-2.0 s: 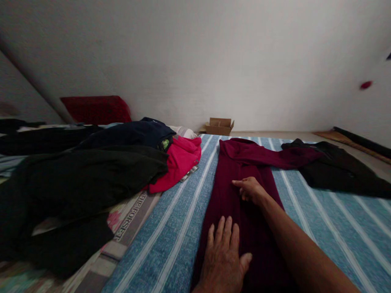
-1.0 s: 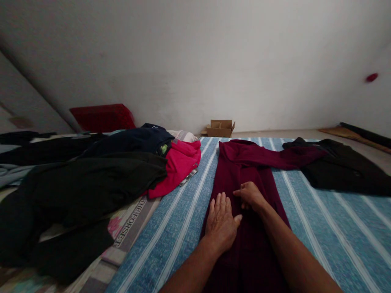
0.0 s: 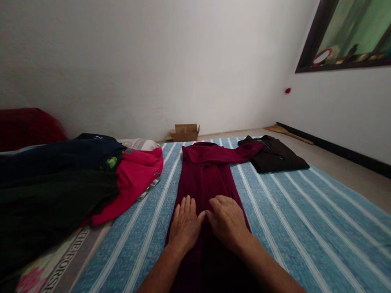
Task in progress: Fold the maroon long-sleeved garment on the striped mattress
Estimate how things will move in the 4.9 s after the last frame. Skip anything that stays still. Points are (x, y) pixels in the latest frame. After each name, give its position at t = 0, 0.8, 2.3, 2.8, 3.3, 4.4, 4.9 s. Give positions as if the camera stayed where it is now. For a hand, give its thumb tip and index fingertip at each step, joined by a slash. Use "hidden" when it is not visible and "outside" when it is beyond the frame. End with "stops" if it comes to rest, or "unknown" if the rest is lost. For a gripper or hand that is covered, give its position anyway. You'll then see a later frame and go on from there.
maroon long-sleeved garment: (209, 199) (209, 199) (211, 199) (210, 179) (206, 175) (206, 174) (211, 175)
left hand: (199, 214)/(193, 200) (202, 214)/(194, 201) (197, 187)/(197, 190) (189, 165)/(193, 163) (189, 166)/(191, 161) (192, 164)/(193, 159) (197, 165)/(196, 162)
right hand: (209, 211)/(210, 211) (211, 246)/(210, 235) (190, 273)/(193, 247) unknown

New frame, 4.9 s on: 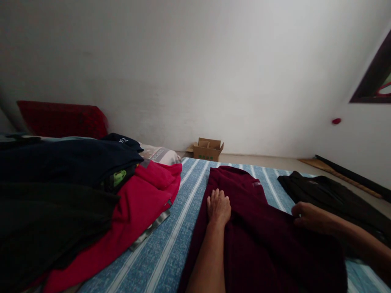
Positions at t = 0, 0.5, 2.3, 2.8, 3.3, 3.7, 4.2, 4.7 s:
maroon long-sleeved garment: (250, 228) (254, 232) (248, 233) (248, 234) (247, 234) (246, 235) stops
left hand: (226, 198)/(224, 193) (226, 197)/(224, 192) (229, 200)/(229, 198) stops

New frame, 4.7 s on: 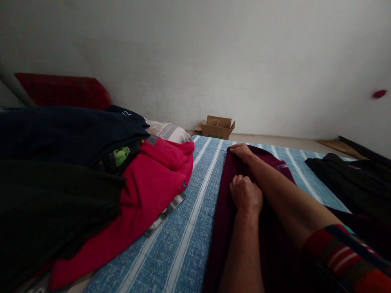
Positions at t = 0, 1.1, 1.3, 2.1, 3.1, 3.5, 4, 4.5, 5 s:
maroon long-sleeved garment: (268, 221) (265, 218) (263, 218) (261, 207) (262, 207) (254, 206) (259, 206) stops
left hand: (251, 184)/(251, 181) (249, 181)/(246, 176) (243, 177)/(243, 173) (234, 162)/(233, 155) (237, 163)/(236, 158) (235, 145)/(233, 148) unknown
right hand: (229, 151)/(227, 149) (235, 154)/(239, 155) (241, 155)/(243, 156) (272, 179)/(272, 179) (271, 187)/(273, 193) stops

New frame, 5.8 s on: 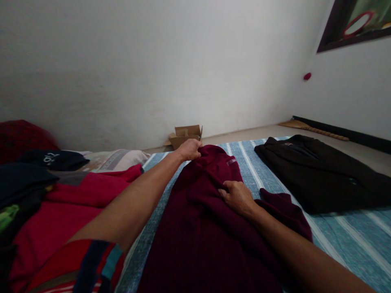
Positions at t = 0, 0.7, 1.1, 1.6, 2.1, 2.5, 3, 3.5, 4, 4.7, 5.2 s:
maroon long-sleeved garment: (210, 216) (211, 217) (212, 221) (214, 222) (214, 222) (214, 222) (215, 222) (214, 222) stops
left hand: (198, 156)/(199, 155) (200, 152)/(196, 151) (197, 152)/(195, 151) (193, 158)/(194, 157) (193, 156)/(192, 154) (194, 154)/(196, 158) (196, 161)/(196, 160) (192, 160)/(195, 162) (192, 169)/(198, 166) (200, 163)/(200, 160) unknown
right hand: (221, 190)/(222, 194) (220, 166)/(225, 164) (210, 151)/(210, 151) (215, 149)/(215, 148) (217, 152)/(216, 148) (213, 157)/(215, 154) (218, 160)/(221, 159) (216, 162)/(218, 164) (218, 168)/(221, 169) (222, 182)/(224, 187) (214, 174)/(218, 171)

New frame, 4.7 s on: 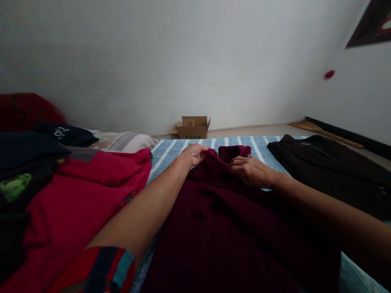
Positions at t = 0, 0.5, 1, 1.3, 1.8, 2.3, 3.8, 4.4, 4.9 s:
right hand: (235, 173)/(236, 179) (226, 164)/(230, 162) (229, 162)/(231, 164) (226, 156)/(228, 155) (225, 151)/(226, 151) (226, 149)/(227, 148) (217, 154)/(218, 155) (235, 152)/(233, 152) (221, 166)/(230, 171)

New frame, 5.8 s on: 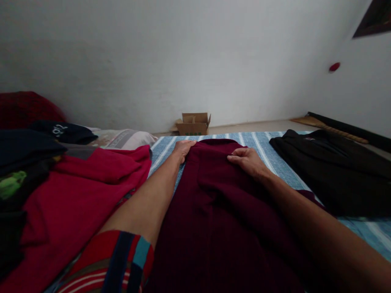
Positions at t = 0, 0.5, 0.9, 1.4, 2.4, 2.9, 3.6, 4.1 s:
maroon long-sleeved garment: (222, 210) (221, 210) (221, 211) (221, 210) (219, 213) (221, 224) (232, 254) (231, 245)
right hand: (228, 160)/(233, 166) (230, 163)/(237, 168) (231, 167)/(235, 172) (230, 168)/(235, 174) (228, 167)/(234, 174) (250, 179)/(254, 183) (330, 255)/(317, 236) (324, 250)/(312, 234)

